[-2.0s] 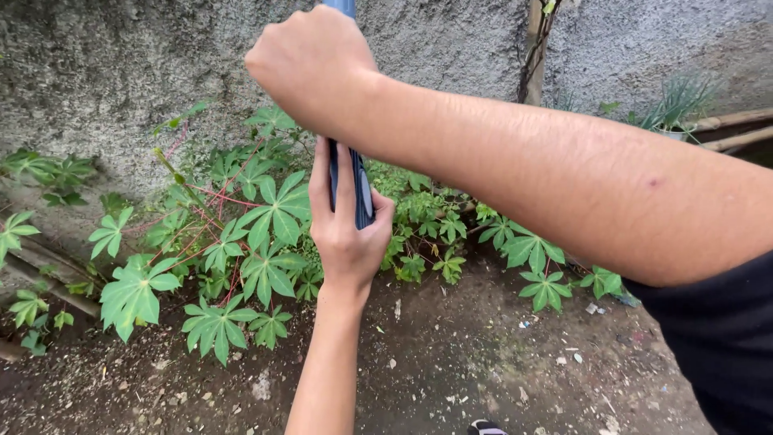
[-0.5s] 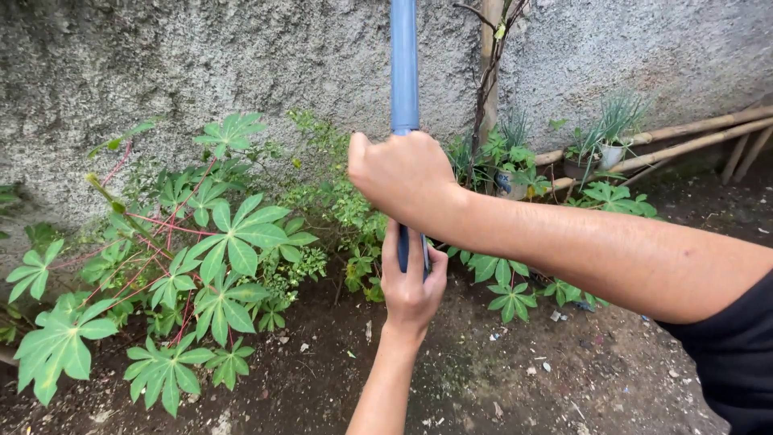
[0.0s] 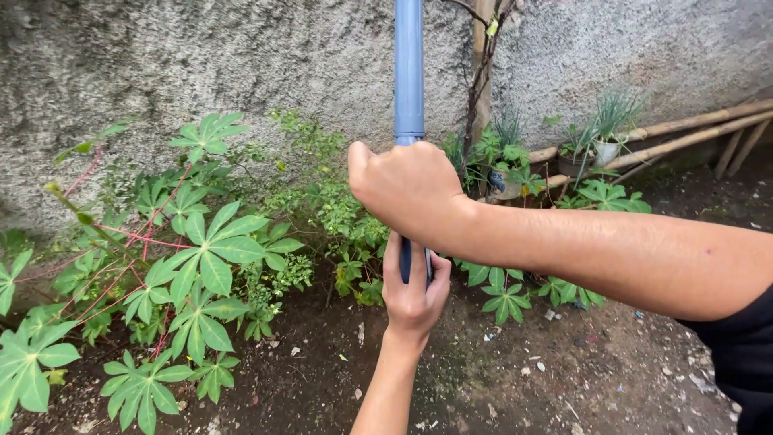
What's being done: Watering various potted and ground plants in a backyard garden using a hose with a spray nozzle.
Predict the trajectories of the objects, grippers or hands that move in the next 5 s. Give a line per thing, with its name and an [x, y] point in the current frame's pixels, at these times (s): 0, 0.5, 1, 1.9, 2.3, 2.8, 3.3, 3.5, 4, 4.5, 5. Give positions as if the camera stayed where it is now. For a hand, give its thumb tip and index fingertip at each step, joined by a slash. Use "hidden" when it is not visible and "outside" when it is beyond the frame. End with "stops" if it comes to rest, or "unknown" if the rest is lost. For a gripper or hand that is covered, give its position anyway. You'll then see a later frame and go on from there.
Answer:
blue spray nozzle gun: [409, 130] [421, 139] [416, 158] [327, 218] [231, 167] [163, 63] [147, 40] [156, 38] [137, 72] [101, 90] [44, 129]
left hand: [425, 254]/[419, 234] [427, 262]/[424, 239] [418, 286]/[416, 261] [350, 355]/[344, 332] [275, 324]/[282, 284] [233, 196]/[228, 154] [237, 156]/[214, 100] [236, 156]/[213, 103] [219, 174]/[196, 129] [196, 191]/[171, 150] [149, 224]/[127, 190]
right hand: [380, 171]/[379, 174] [394, 176]/[394, 181] [386, 202]/[388, 200] [290, 268]/[331, 256] [207, 200]/[250, 196] [175, 40]/[198, 75] unknown

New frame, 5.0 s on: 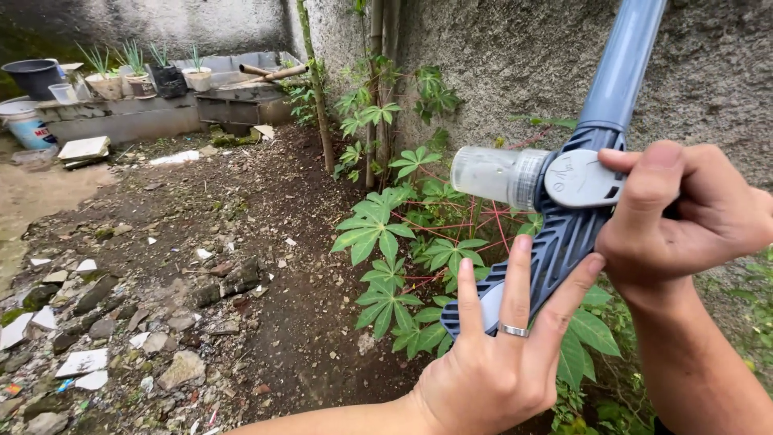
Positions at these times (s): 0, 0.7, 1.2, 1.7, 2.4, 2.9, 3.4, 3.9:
blue spray nozzle gun: [594, 143] [454, 95] [369, 72] [307, 81] [292, 77] [270, 59] [265, 42] [245, 64]
left hand: [554, 329]/[577, 265] [430, 255]/[452, 212] [361, 226]/[387, 190] [311, 217]/[329, 193] [304, 213]/[295, 179] [275, 172]/[273, 143] [256, 141]/[267, 121] [224, 150]/[243, 134]
right hand: [670, 146]/[621, 175] [501, 91]/[473, 112] [366, 74]/[382, 107] [288, 92]/[322, 121] [270, 101]/[306, 117] [261, 81]/[291, 94] [264, 62]/[287, 70] [232, 86]/[252, 100]

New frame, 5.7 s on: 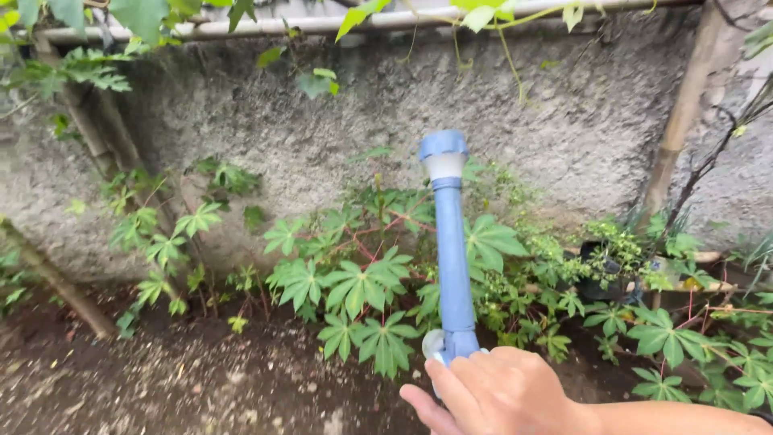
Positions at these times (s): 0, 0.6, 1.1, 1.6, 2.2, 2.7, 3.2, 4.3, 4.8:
blue spray nozzle gun: [460, 338] [470, 332] [407, 215] [345, 67] outside [282, 5] outside [271, 136] [218, 138]
right hand: [407, 395]/[433, 366] outside [314, 285]/[431, 302] [289, 143]/[340, 140] [292, 94]/[324, 80] [249, 97]/[282, 82] [244, 92]/[270, 77] unknown

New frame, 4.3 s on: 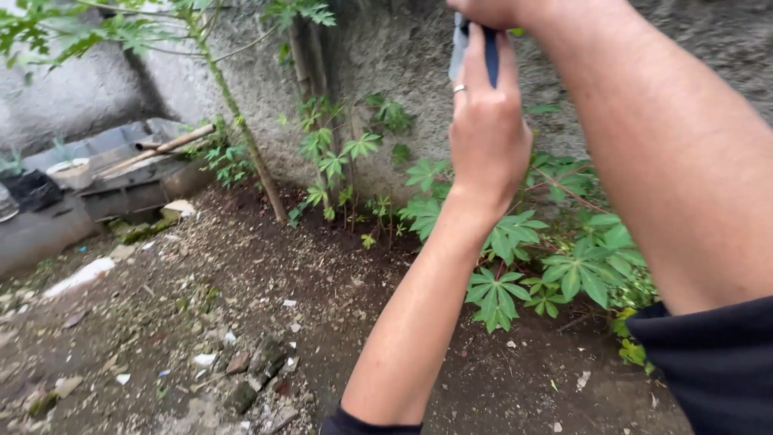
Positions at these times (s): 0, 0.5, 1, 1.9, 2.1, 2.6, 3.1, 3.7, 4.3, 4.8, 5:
blue spray nozzle gun: [486, 48] [436, 51] [368, 70] [326, 95] [298, 88] [287, 32] [282, 50] [241, 33] [177, 53] [136, 56] [122, 52]
left hand: [491, 114]/[502, 36] [444, 100]/[449, 41] [373, 109]/[373, 63] [333, 119]/[331, 90] [306, 111]/[304, 83] [305, 106]/[302, 80] [300, 111]/[300, 95] [256, 102]/[252, 82] [210, 120]/[199, 103] [177, 127]/[166, 111] [171, 125]/[158, 113]

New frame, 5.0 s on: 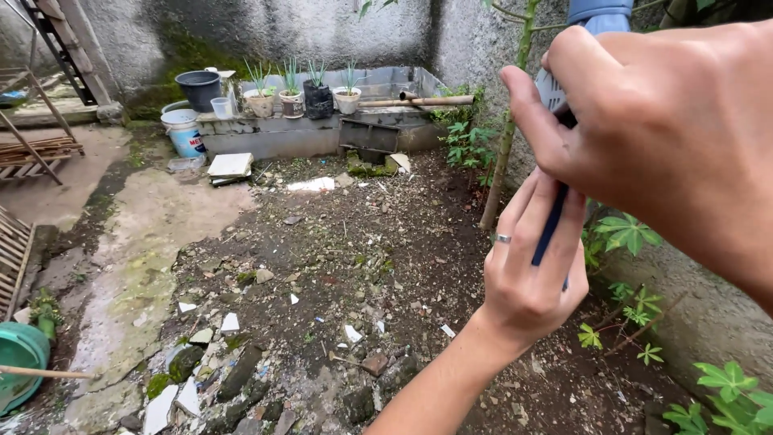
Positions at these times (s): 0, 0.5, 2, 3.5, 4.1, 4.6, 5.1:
blue spray nozzle gun: [598, 24] [538, 63] [569, 156] [605, 233] [574, 258] [557, 255] [538, 255]
left hand: [567, 212]/[577, 190] [518, 233]/[532, 212] [576, 251]/[583, 244] [597, 298]/[613, 291] [558, 314]/[576, 308] [534, 307]/[554, 299] [522, 304]/[542, 294]
right hand: [513, 61]/[606, 118] [468, 97]/[558, 146] [558, 171]/[565, 175] [581, 237]/[590, 248] [552, 263]/[563, 272] [539, 264]/[547, 272] [524, 264]/[530, 271]

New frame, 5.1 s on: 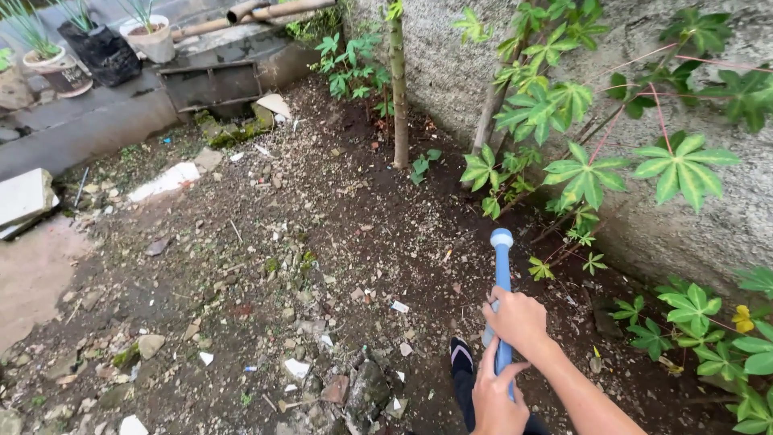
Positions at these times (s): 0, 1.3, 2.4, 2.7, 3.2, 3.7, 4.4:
blue spray nozzle gun: [502, 288] [523, 165] outside outside outside outside [346, 56]
left hand: [508, 386]/[530, 368] [534, 236]/[508, 211] outside outside outside [547, 60]/[578, 29] [419, 170]/[433, 143]
right hand: [487, 302]/[496, 307] [513, 163]/[513, 170] outside outside outside outside [344, 88]/[358, 86]

